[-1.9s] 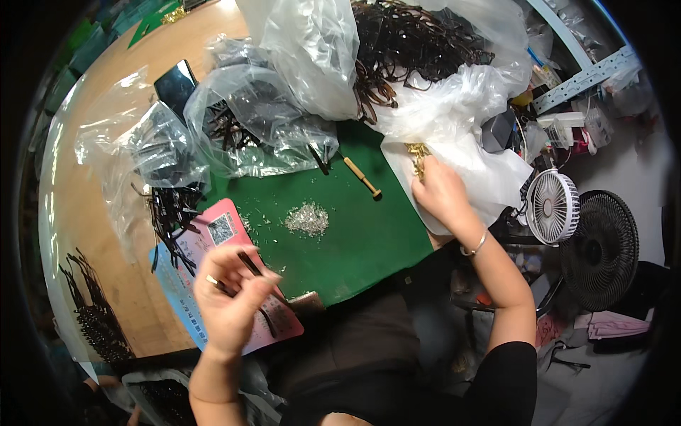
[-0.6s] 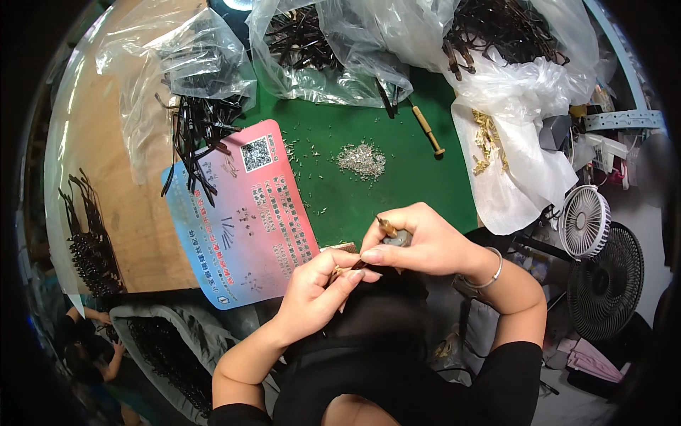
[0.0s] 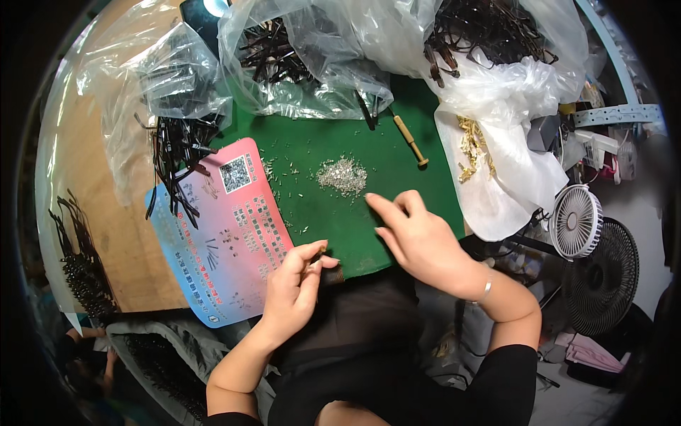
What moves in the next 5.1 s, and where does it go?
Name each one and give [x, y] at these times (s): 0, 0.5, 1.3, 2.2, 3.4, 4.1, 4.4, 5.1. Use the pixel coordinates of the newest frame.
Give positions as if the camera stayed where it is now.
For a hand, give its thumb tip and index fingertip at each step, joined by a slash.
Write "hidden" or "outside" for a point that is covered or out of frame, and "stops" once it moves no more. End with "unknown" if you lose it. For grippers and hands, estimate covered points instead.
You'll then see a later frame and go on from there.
small electric screwdriver with brass tip: hidden hidden [322, 260] [324, 257] [468, 93] [451, 143] [347, 283] [349, 282]
dark brown eyeglass temple arm: [316, 263] [315, 265] [302, 260] [301, 258] [291, 255] [222, 253] [195, 259] [219, 265]
dark brown eyeglass temple arm: hidden hidden hidden hidden [269, 302] [277, 299] [274, 296] [295, 291]
dark brown eyeglass frame front: hidden hidden hidden hidden hidden hidden [321, 270] [313, 293]
left hand: [314, 267]/[319, 247] [313, 271]/[319, 250] [307, 261]/[305, 241] [302, 259]/[302, 233] [281, 285]/[273, 244] [264, 250]/[261, 247] [262, 242]/[257, 237] [273, 247]/[272, 243]
right hand: [386, 232]/[379, 203] [383, 228]/[372, 198] [338, 276]/[323, 255] [325, 266]/[315, 253] [446, 109]/[449, 114] [447, 149]/[445, 140] [339, 304]/[337, 298] [341, 295]/[329, 282]

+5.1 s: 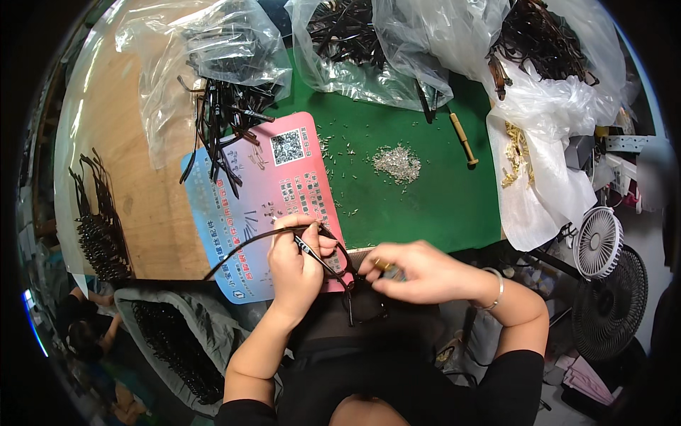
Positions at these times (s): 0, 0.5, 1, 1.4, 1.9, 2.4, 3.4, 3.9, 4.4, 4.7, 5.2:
small electric screwdriver with brass tip: [388, 269] [374, 237] [395, 206] [387, 201] [384, 221] [380, 240] [374, 233] [370, 230] [398, 227] [403, 222] [390, 224]
dark brown eyeglass temple arm: [255, 237] [292, 270] [303, 273] [305, 277] [281, 233] [275, 224] [278, 219] [276, 215] [260, 179] [260, 179] [252, 165]
dark brown eyeglass temple arm: [332, 273] [340, 279] [338, 276] [338, 273] [331, 274] [336, 277] [338, 277] [336, 275] [289, 242] [243, 285] [324, 312]
dark brown eyeglass frame front: [351, 277] [333, 291] [337, 293] [336, 292] [328, 291] [330, 292] [331, 291] [331, 290] [318, 224] [318, 224] [314, 215]
left hand: [316, 225]/[315, 220] [306, 245]/[322, 227] [315, 246]/[334, 229] [319, 246]/[337, 229] [327, 237]/[333, 229] [325, 235]/[331, 227] [313, 236]/[328, 224] [315, 242]/[329, 224] [289, 199]/[281, 165] [301, 254]/[298, 242] [337, 280]/[336, 272]
right hand: [379, 282]/[368, 268] [376, 247]/[374, 212] [381, 224]/[369, 194] [378, 219]/[364, 186] [378, 252]/[356, 228] [369, 259]/[349, 241] [372, 248]/[356, 229] [371, 247]/[359, 230] [384, 251]/[369, 214] [394, 240]/[379, 214] [391, 239]/[369, 210]

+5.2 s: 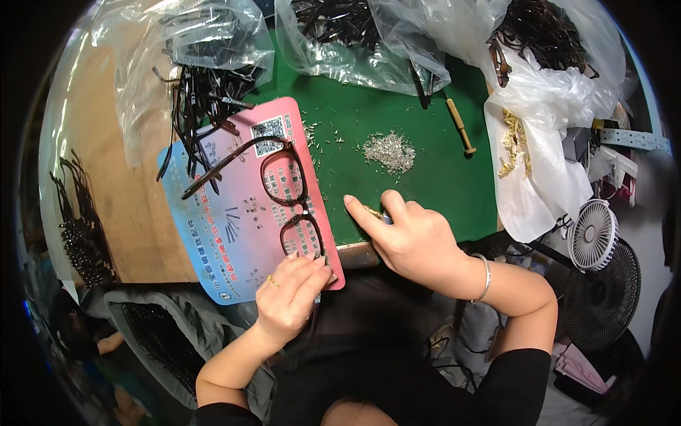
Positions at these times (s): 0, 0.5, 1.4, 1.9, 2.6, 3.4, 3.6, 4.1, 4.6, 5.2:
small electric screwdriver with brass tip: [381, 216] [365, 245] [357, 249] [357, 240] [382, 241] [402, 244] [407, 245] [422, 247] [418, 236] [406, 243]
dark brown eyeglass temple arm: [230, 159] [225, 136] [229, 140] [210, 156] [174, 192] stops
dark brown eyeglass temple arm: [314, 314] [287, 322] [294, 330] [315, 263] [123, 221] stops
dark brown eyeglass frame front: [299, 209] [301, 204] [303, 203] [279, 234] [161, 261] stops
dark brown eyeglass temple arm: hidden hidden hidden hidden hidden [301, 255] [339, 258] [373, 264] [374, 272] [357, 259]
left hand: [326, 277]/[324, 269] [325, 268]/[315, 264] [322, 264]/[316, 264] [323, 279]/[328, 271] [239, 113]/[239, 98] [320, 250]/[321, 227] [351, 253]/[361, 232] [362, 269]/[370, 250] [371, 278]/[380, 261] [349, 268]/[360, 242]
right hand: [382, 232]/[358, 202] [364, 269]/[344, 254] [360, 266]/[342, 250] [366, 259]/[357, 229] [381, 253]/[378, 227] [502, 165]/[504, 162] [500, 165]/[503, 165] [416, 262]/[411, 256] [395, 261]/[398, 260] [395, 261]/[400, 226]

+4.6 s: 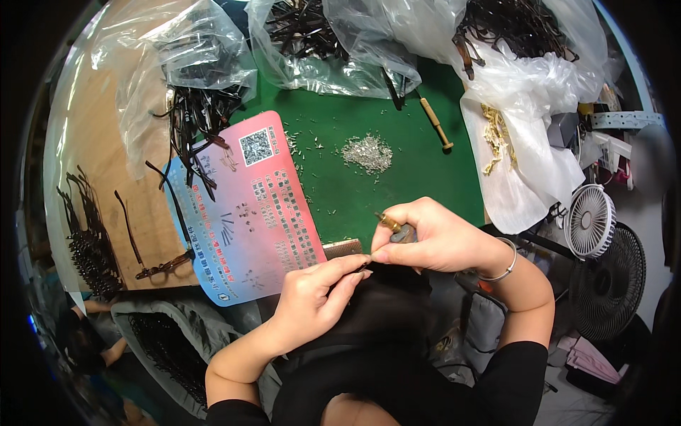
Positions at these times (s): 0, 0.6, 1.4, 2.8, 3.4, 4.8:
small electric screwdriver with brass tip: [398, 230] [391, 239] [407, 207] [341, 241] [403, 227] hidden
dark brown eyeglass temple arm: [360, 267] [345, 257] [324, 253] [326, 231] [361, 249] [300, 194]
dark brown eyeglass temple arm: [392, 89] [392, 89] [392, 89] [392, 89] [392, 89] [282, 100]
left hand: [357, 273]/[365, 256] [338, 265]/[347, 240] [317, 245]/[320, 226] [325, 234]/[326, 216] [361, 253]/[366, 242] [295, 120]/[288, 101]
right hand: [377, 255]/[381, 254] [381, 257]/[385, 223] [399, 224]/[385, 191] [351, 252]/[342, 234] [382, 242]/[383, 225] [466, 201]/[467, 196]

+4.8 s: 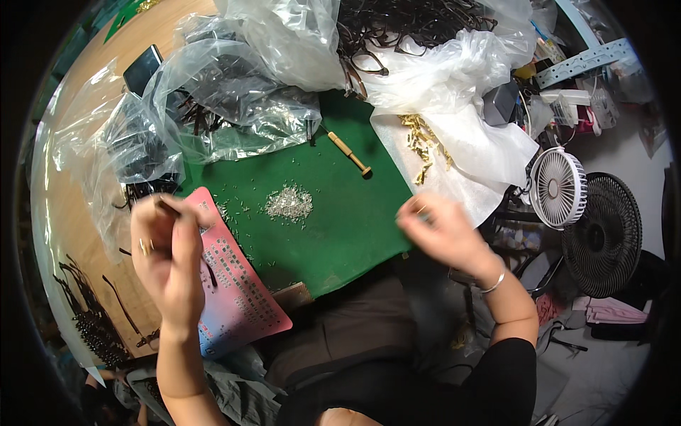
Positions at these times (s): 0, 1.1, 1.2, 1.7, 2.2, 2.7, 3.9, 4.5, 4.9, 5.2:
small electric screwdriver with brass tip: hidden [323, 274] [323, 271] [320, 260] [314, 249] hidden hidden [292, 283] [293, 281] [304, 273]
dark brown eyeglass temple arm: [168, 210] [286, 316] [286, 314] [290, 306] [273, 292] [271, 288] [265, 285] [272, 285] stops
left hand: [189, 215]/[180, 202] [302, 311]/[307, 292] [302, 310]/[307, 292] [304, 303]/[311, 290] [275, 298]/[277, 275] [274, 294]/[274, 271] [277, 292]/[274, 270] [277, 290]/[270, 265] stops
right hand: [399, 220]/[400, 214] [300, 293]/[311, 284] [300, 292]/[311, 283] [297, 289]/[307, 283] [320, 273]/[305, 224] [344, 252]/[327, 228] [326, 280]/[305, 261] [297, 289]/[295, 290] [292, 291]/[287, 280] [300, 296]/[289, 277]

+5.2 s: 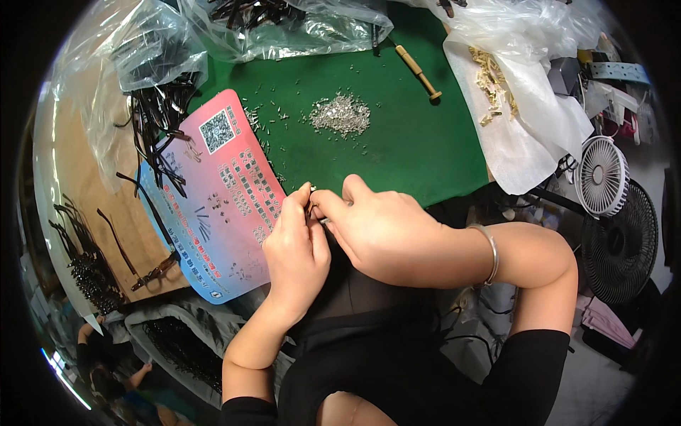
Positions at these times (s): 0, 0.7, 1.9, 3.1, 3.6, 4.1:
small electric screwdriver with brass tip: [349, 202] [387, 179] [482, 7] [366, 213] [365, 202] [363, 193]
dark brown eyeglass temple arm: hidden [305, 291] [283, 256] [300, 250] [299, 258] [304, 255]
dark brown eyeglass temple arm: [310, 211] [286, 205] [232, 191] [210, 220] [250, 267] [262, 263]
dark brown eyeglass frame front: hidden hidden hidden [311, 264] [302, 279] [308, 274]
left hand: [308, 219]/[305, 187] [289, 211]/[266, 167] [271, 206]/[269, 200] [263, 208]/[263, 207] [274, 222]/[278, 209] [272, 228]/[283, 208]
right hand: [341, 230]/[329, 205] [387, 202]/[380, 172] outside/[462, 1] [348, 232]/[331, 198] [367, 216]/[342, 189] [359, 209]/[334, 184]

